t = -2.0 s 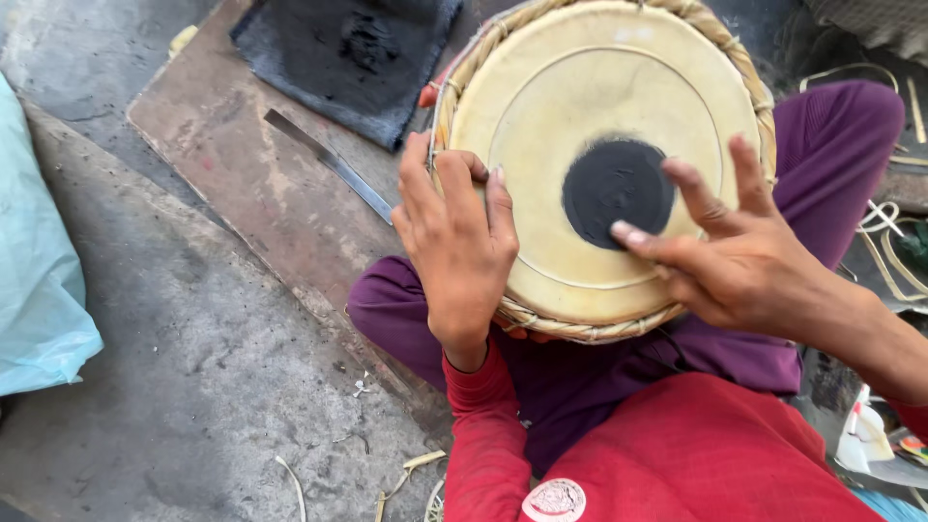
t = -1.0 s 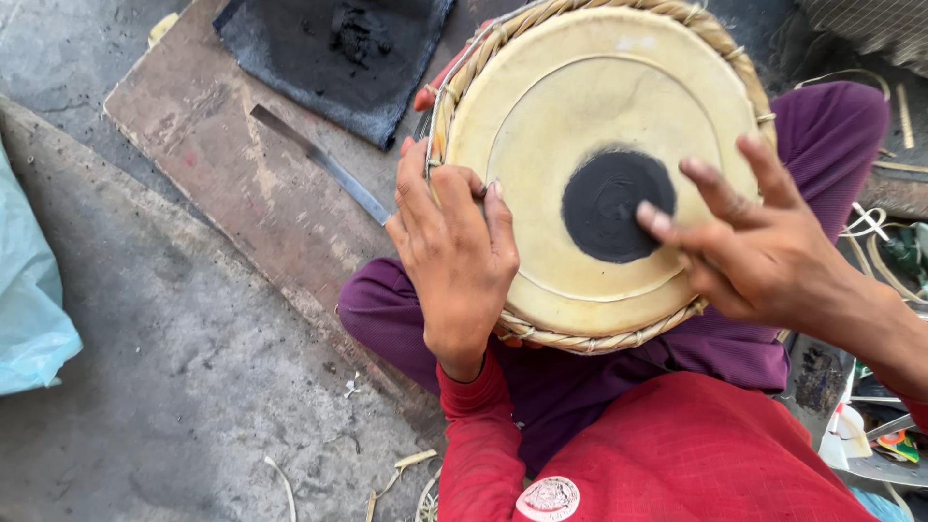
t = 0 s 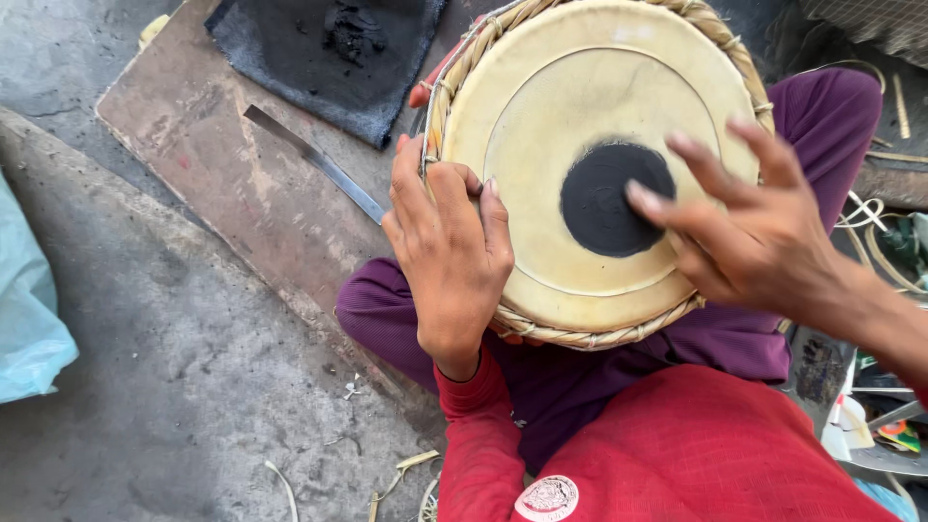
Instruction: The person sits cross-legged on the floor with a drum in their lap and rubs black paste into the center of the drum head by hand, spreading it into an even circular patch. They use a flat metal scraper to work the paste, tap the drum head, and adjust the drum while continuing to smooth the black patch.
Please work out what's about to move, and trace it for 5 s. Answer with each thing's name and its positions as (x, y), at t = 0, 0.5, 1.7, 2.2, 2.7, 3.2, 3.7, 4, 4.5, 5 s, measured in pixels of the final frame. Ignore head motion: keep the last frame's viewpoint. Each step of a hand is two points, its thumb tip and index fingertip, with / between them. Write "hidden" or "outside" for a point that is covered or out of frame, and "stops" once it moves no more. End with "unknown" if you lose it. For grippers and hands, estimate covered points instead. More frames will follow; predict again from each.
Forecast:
laced hand drum with cream head: (599, 167) (591, 172) (615, 160) (594, 189) (592, 194) (588, 193) (586, 189) (594, 189) (602, 186) (605, 182)
left hand: (490, 190)/(468, 183) (486, 188)/(465, 181) (452, 150)/(392, 114) (498, 194)/(442, 142) (501, 200)/(460, 172) (497, 201)/(465, 182) (496, 201)/(464, 187) (502, 201)/(472, 188) (506, 197)/(481, 186) (512, 191)/(488, 183)
right hand: (679, 223)/(637, 195) (646, 216)/(621, 179) (689, 188)/(661, 172) (674, 200)/(645, 171) (668, 207)/(632, 185) (654, 184)/(629, 160) (639, 211)/(622, 203) (673, 206)/(638, 186) (679, 188)/(650, 161) (662, 173)/(641, 148)

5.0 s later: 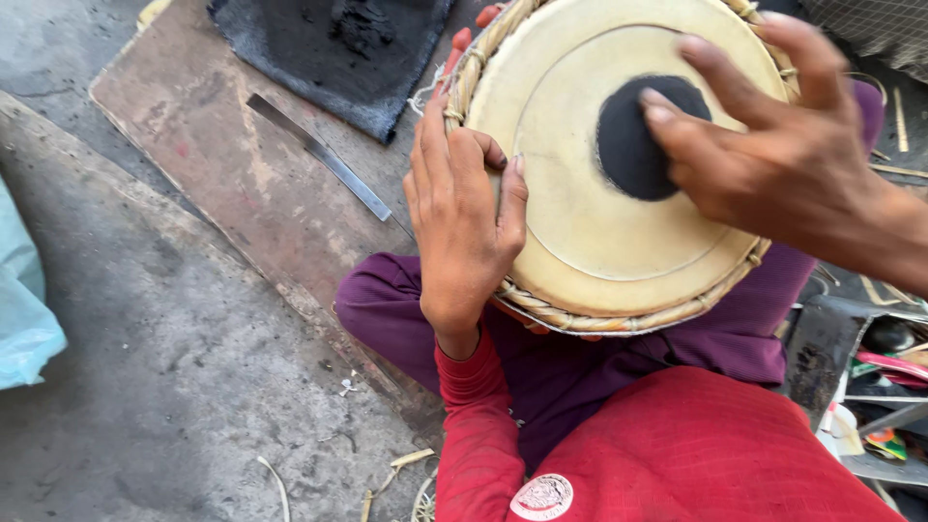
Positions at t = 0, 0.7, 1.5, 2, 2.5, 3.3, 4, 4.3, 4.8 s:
laced hand drum with cream head: (624, 154) (619, 155) (597, 150) (602, 151) (603, 154) (607, 154) (592, 150) (589, 154) (608, 150)
left hand: (518, 165)/(491, 155) (509, 164)/(482, 154) (496, 167)/(473, 156) (497, 168)/(474, 157) (495, 177)/(474, 167) (498, 179)/(475, 168) (485, 197)/(455, 193) (389, 152)/(353, 134) (474, 154)/(429, 99)
right hand: (686, 146)/(663, 118) (682, 173)/(658, 149) (659, 176)/(642, 155) (660, 144)/(642, 113) (660, 148)/(640, 120) (672, 180)/(650, 155) (698, 164)/(720, 119) (674, 148)/(650, 102) (668, 146)/(692, 97)

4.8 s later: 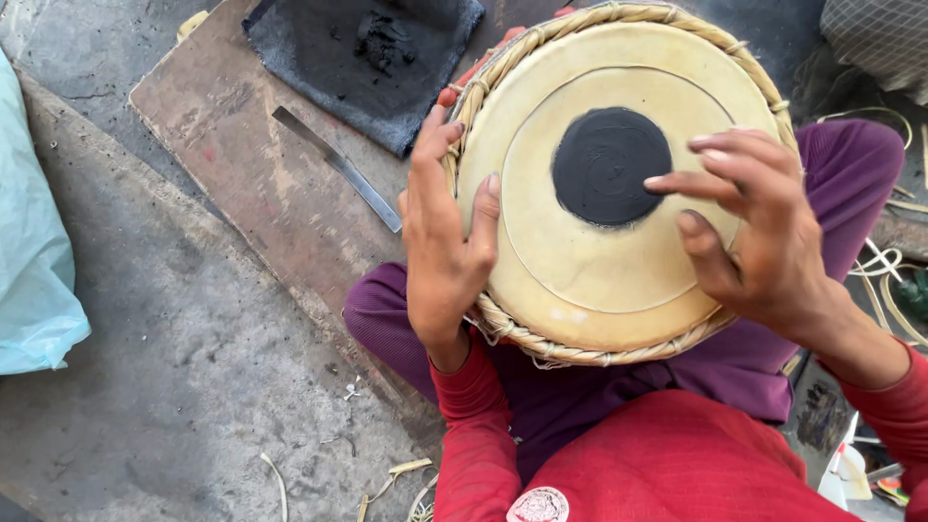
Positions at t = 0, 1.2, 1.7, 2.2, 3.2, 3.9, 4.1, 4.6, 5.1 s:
laced hand drum with cream head: (621, 183) (623, 194) (628, 197) (620, 194) (620, 194) (606, 171) (601, 161) (614, 164) (610, 165)
left hand: (489, 178)/(449, 124) (504, 191)/(483, 143) (506, 196)/(489, 165) (501, 200)/(487, 176) (496, 203)/(482, 180) (445, 206)/(383, 190) (471, 161)/(387, 117) (496, 154)/(438, 92) (485, 159)/(456, 111)
right hand: (681, 181)/(706, 136) (641, 225)/(590, 215) (653, 247)/(600, 226) (674, 201)/(633, 172) (619, 211)/(580, 181) (717, 200)/(793, 107) (740, 195)/(875, 69) (615, 219)/(571, 196) (625, 214)/(618, 147)

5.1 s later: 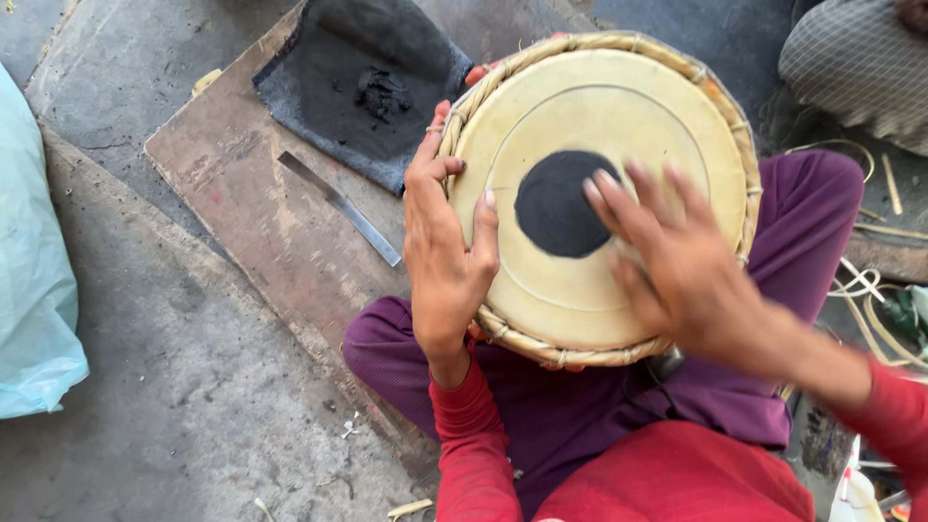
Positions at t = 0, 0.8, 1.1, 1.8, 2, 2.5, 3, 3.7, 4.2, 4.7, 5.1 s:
laced hand drum with cream head: (599, 199) (589, 196) (588, 193) (592, 198) (590, 201) (589, 200) (586, 205) (570, 212) stops
left hand: (482, 194)/(454, 152) (478, 185)/(424, 125) (472, 190)/(435, 155) (479, 199)/(425, 154) (480, 198)/(427, 153) (481, 200)/(450, 178) (479, 216)/(443, 185) (470, 209)/(429, 176) (469, 214)/(445, 196) stops
right hand: (616, 244)/(605, 182) (620, 274)/(573, 255) (606, 226)/(567, 204) (596, 236)/(564, 214) (630, 237)/(592, 216) (599, 259)/(560, 240) (677, 256)/(673, 219) (618, 299)/(584, 291) (623, 253)/(586, 232) (593, 272)/(569, 262) (630, 266)/(586, 248)

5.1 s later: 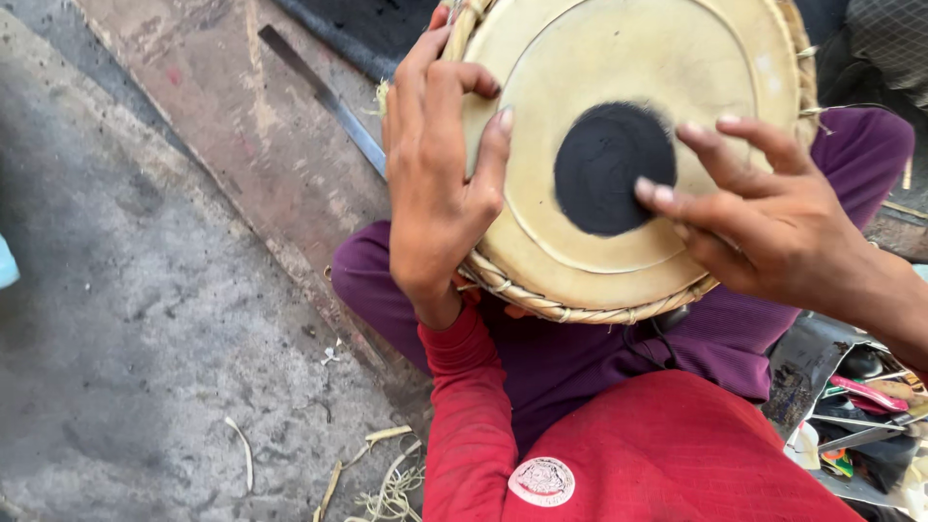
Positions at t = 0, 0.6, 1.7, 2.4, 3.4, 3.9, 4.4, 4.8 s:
laced hand drum with cream head: (628, 130) (630, 133) (629, 133) (662, 181) (587, 113) (607, 117) stops
flat metal scraper: (329, 99) (329, 99) (329, 99) (329, 99) (261, 104) (229, 106) (718, 252) (767, 241)
left hand: (497, 117)/(482, 95) (503, 121)/(487, 102) (498, 116)/(481, 96) (542, 168)/(482, 122) (365, 151)/(339, 155) (296, 163)/(279, 160) (603, 347)/(568, 311) (655, 342)/(608, 316)
right hand: (668, 200)/(626, 174) (644, 191)/(600, 182) (668, 182)/(647, 145) (749, 400)/(803, 317) (615, 196)/(674, 134) (628, 233)/(742, 136) (714, 282)/(641, 199) (780, 293)/(727, 223)

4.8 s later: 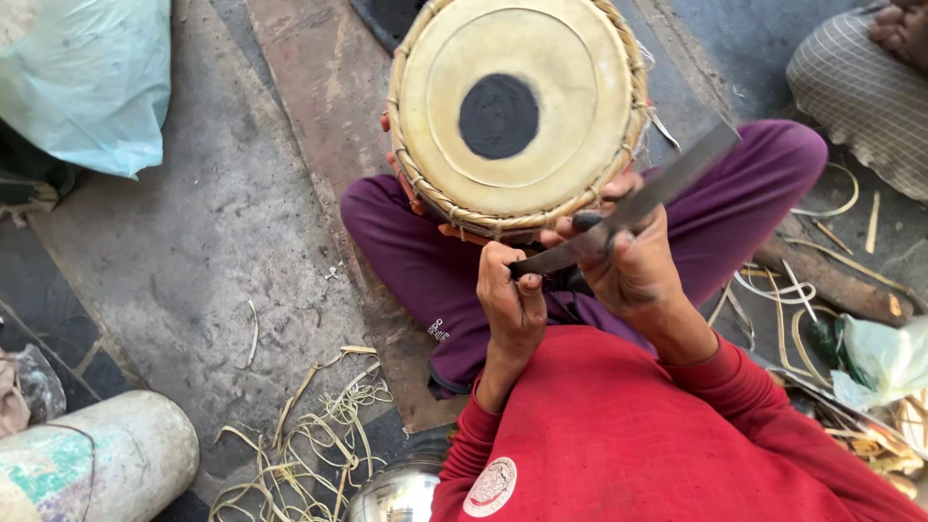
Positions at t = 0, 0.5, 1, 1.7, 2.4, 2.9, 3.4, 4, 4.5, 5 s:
flat metal scraper: (626, 212) (627, 192) (629, 191) (605, 221) (612, 241) (630, 231) (611, 199) (589, 139) (584, 156) (702, 150)
left hand: (533, 272)/(521, 263) (521, 279)/(520, 270) (513, 269)/(514, 264) (485, 237)/(492, 242) (487, 246)/(482, 246) (505, 257)/(504, 260) (511, 257)/(503, 259) (546, 211)/(538, 196) (550, 209)/(547, 201) (375, 97)/(378, 83)
right hand: (610, 238)/(595, 191) (633, 230)/(616, 159) (607, 237)/(568, 165) (582, 252)/(569, 169) (578, 256)/(607, 168) (575, 233)/(665, 171) (593, 223)/(668, 175) (570, 212)/(579, 203) (564, 229)/(568, 220) (671, 204)/(664, 200)

